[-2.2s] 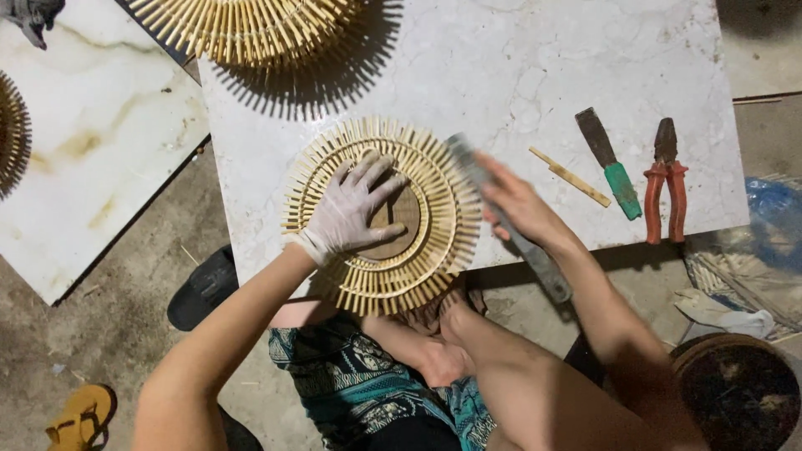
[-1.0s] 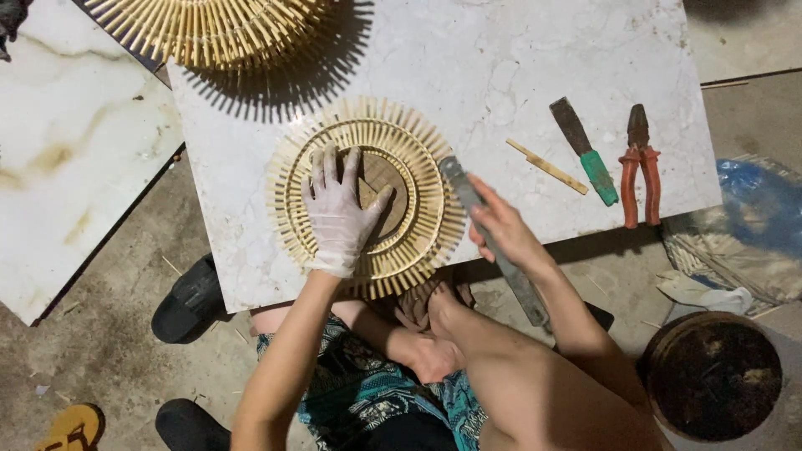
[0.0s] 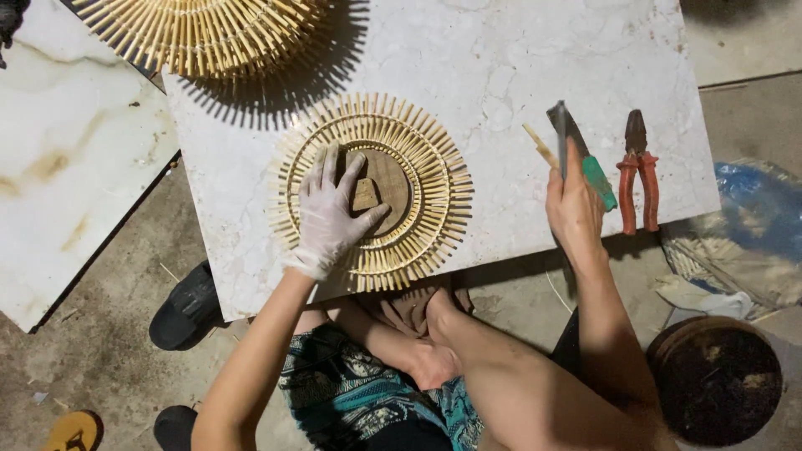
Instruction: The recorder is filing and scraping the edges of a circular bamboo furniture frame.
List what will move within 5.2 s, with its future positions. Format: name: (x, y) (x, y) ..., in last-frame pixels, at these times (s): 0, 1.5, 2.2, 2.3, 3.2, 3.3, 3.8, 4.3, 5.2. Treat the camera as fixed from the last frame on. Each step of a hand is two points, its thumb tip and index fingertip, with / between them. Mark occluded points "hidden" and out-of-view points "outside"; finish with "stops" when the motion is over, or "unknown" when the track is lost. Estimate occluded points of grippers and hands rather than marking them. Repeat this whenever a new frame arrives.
circular bamboo frame with wooden center: (371, 192) (363, 199) (375, 230) (378, 229) (377, 229) (371, 235) (382, 236) (370, 222) (367, 216)
flat gray metal file: (564, 169) (496, 233) (546, 166) (547, 176) (547, 176) (547, 176) (547, 176) (547, 164) (510, 264)
left hand: (387, 213)/(360, 158) (389, 206)/(348, 152) (341, 220)/(317, 195) (344, 178)/(329, 163) (299, 220)/(295, 230) (280, 245)/(274, 241) (303, 243)/(300, 209) (380, 238)/(347, 199) (388, 227)/(355, 177)
right hand: (554, 173)/(576, 141) (476, 206)/(483, 163) (510, 163)/(516, 144) (433, 155)/(437, 145) (404, 145)/(407, 143) (415, 146)/(418, 143) (341, 172)/(355, 154) (539, 167)/(562, 148) (495, 236)/(485, 210)

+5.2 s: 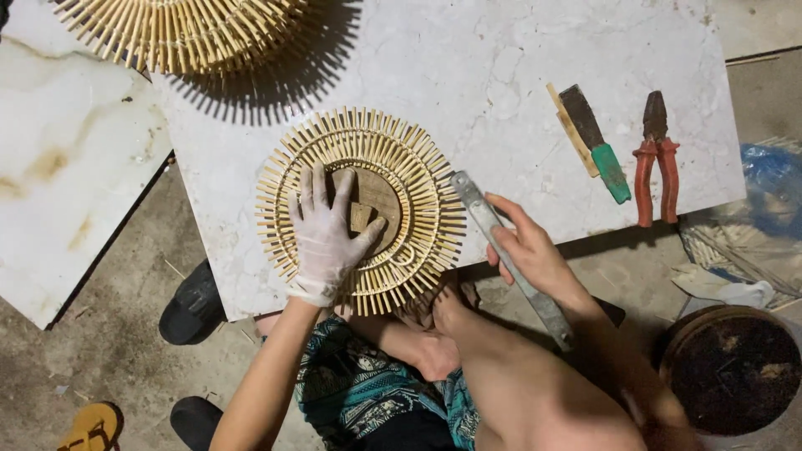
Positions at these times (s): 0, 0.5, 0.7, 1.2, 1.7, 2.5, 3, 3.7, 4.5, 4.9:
circular bamboo frame with wooden center: (360, 210) (359, 206) (360, 213) (355, 223) (360, 221) (354, 216) (346, 209) (348, 204) (338, 198) (339, 198)
flat gray metal file: (511, 259) (507, 264) (533, 257) (514, 250) (500, 254) (496, 260) (518, 243) (497, 237) (500, 235) (480, 238)
left hand: (382, 221)/(345, 170) (384, 219)/(355, 158) (386, 232)/(358, 159) (374, 256)/(378, 187) (382, 242)/(371, 179) (379, 224)/(351, 168) (374, 223)/(328, 156) (373, 214)/(350, 155) (368, 214)/(324, 146) (365, 210)/(336, 146)
right hand: (495, 230)/(486, 201) (491, 235)/(480, 204) (516, 225)/(514, 191) (495, 216)/(492, 183) (486, 224)/(475, 206) (467, 233)/(459, 197) (493, 213)/(491, 175) (467, 208)/(468, 167) (478, 233)/(475, 186) (477, 247)/(441, 222)

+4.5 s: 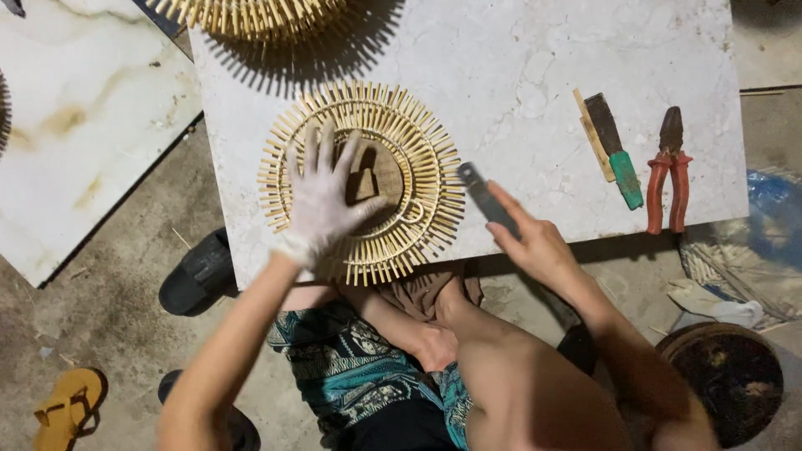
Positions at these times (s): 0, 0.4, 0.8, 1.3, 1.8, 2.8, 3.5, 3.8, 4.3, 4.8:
circular bamboo frame with wooden center: (361, 182) (361, 182) (362, 181) (364, 178) (370, 182) (390, 180) stops
flat gray metal file: (514, 232) (496, 232) (507, 220) (512, 220) (528, 192) (531, 233) (535, 245) (509, 272) (536, 243) (528, 178)
left hand: (388, 201)/(353, 130) (385, 197)/(363, 132) (385, 194)/(364, 130) (385, 194)/(365, 129) (391, 181)/(352, 132) (417, 192)/(388, 123) (410, 185)/(390, 122) (412, 181)/(391, 121) (410, 183)/(390, 124) (408, 190)/(392, 129)
right hand: (492, 229)/(493, 184) (489, 242)/(460, 213) (500, 222)/(468, 190) (469, 217)/(447, 195) (516, 191)/(518, 144) (517, 229)/(508, 185) (520, 246)/(472, 223) (511, 284)/(458, 240) (517, 240)/(486, 208) (493, 173)/(460, 147)

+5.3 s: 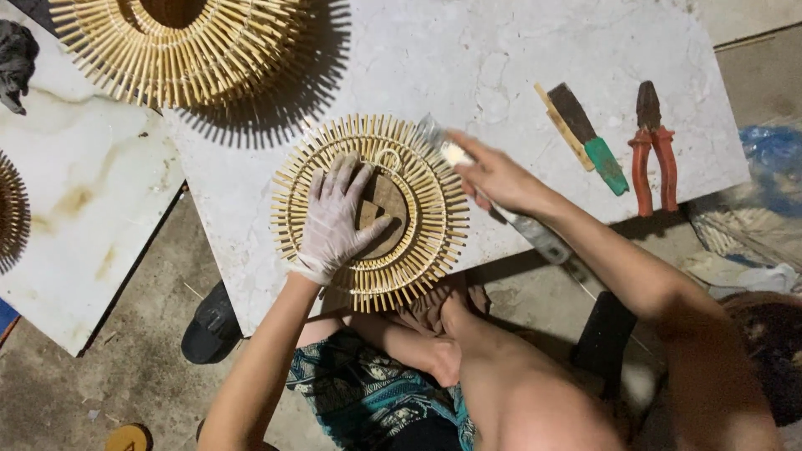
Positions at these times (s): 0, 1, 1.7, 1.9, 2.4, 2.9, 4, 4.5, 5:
circular bamboo frame with wooden center: (370, 213) (370, 216) (370, 217) (375, 213) (375, 217) (368, 228) (384, 222) (379, 217) (379, 214)
flat gray metal file: (504, 200) (508, 257) (507, 268) (544, 252) (532, 249) (564, 164) (566, 174) stops
left hand: (391, 220)/(365, 162) (399, 221)/(368, 164) (399, 219)/(369, 165) (399, 222)/(344, 175) (390, 210)/(344, 165) (356, 285)/(323, 243) (321, 182)/(310, 196) (312, 249)/(274, 214) (341, 245)/(307, 210)
right hand: (455, 167)/(446, 131) (483, 225)/(477, 189) (484, 237)/(481, 199) (530, 216)/(538, 173) (513, 228)/(522, 183) (561, 169)/(567, 130) (364, 151)/(369, 138) (443, 187)/(457, 145) (450, 195)/(467, 144)

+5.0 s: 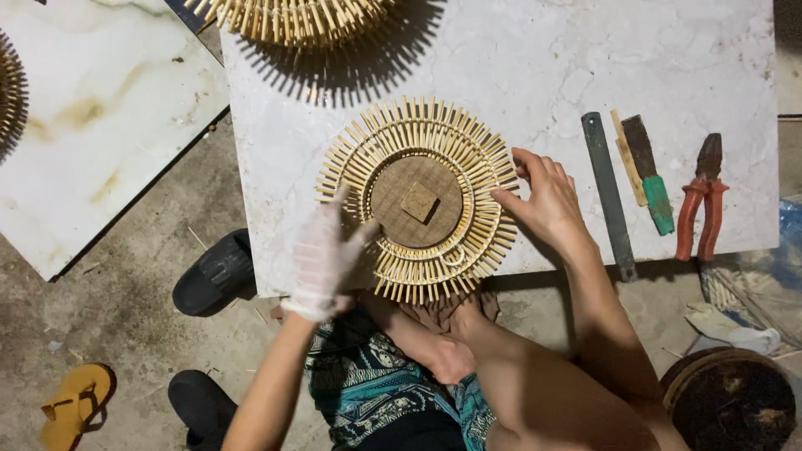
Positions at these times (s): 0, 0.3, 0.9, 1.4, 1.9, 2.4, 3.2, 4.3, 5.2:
circular bamboo frame with wooden center: (419, 200) (411, 205) (422, 204) (420, 206) (427, 204) (433, 208) (424, 208) (437, 212) (445, 203)
flat gray metal file: (609, 197) (609, 197) (609, 197) (609, 197) (609, 197) (603, 191) (597, 201) (601, 198) (544, 181)
small flat bamboo stick: (628, 158) (628, 158) (628, 158) (628, 158) (628, 158) (628, 158) (617, 165) (511, 261) (536, 208)
left hand: (374, 223)/(347, 180) (390, 264)/(348, 189) (388, 257)/(345, 190) (388, 257)/(353, 185) (396, 236)/(356, 198) (445, 223)/(411, 174) (440, 224)/(408, 176) (466, 254)/(468, 234) (475, 215)/(463, 177)
right hand: (492, 197)/(517, 153) (462, 187)/(465, 152) (475, 197)/(474, 169) (464, 183)/(449, 159) (481, 214)/(484, 182) (600, 201)/(609, 196) (616, 176)/(627, 176) (595, 215)/(617, 209) (543, 216)/(538, 206)

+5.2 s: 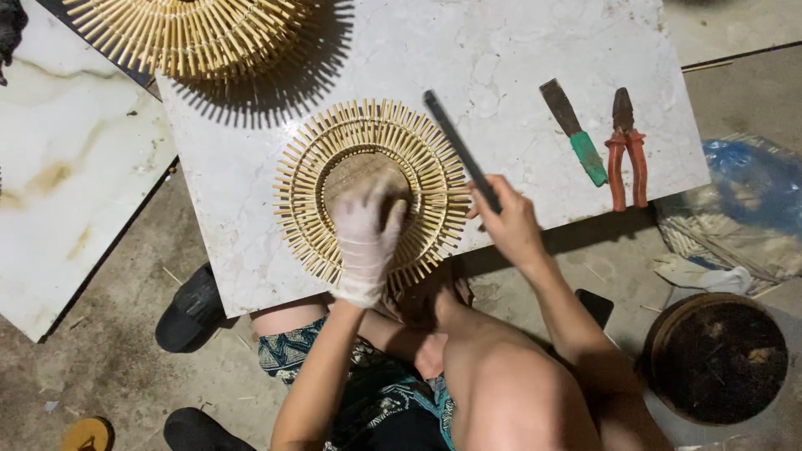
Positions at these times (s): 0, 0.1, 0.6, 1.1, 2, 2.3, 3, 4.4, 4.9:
circular bamboo frame with wooden center: (372, 197) (374, 198) (370, 195) (372, 190) (368, 187) (368, 189) (362, 191) (357, 197) (349, 185)
flat gray metal file: (470, 163) (477, 155) (452, 154) (458, 144) (464, 166) (462, 166) (455, 165) (457, 165) (452, 161)
left hand: (405, 204)/(387, 171) (393, 204)/(366, 167) (385, 207)/(367, 170) (386, 203)/(366, 166) (370, 215)/(377, 164) (369, 215)/(375, 170) (380, 211)/(356, 173) (357, 217)/(358, 173) (362, 203)/(336, 164)
right hand: (475, 195)/(470, 187) (486, 188)/(482, 182) (463, 177)/(465, 173) (467, 173)/(470, 168) (467, 194)/(470, 189) (466, 193)/(469, 189) (461, 191)/(464, 185) (461, 193)/(463, 188) (453, 192)/(454, 184)

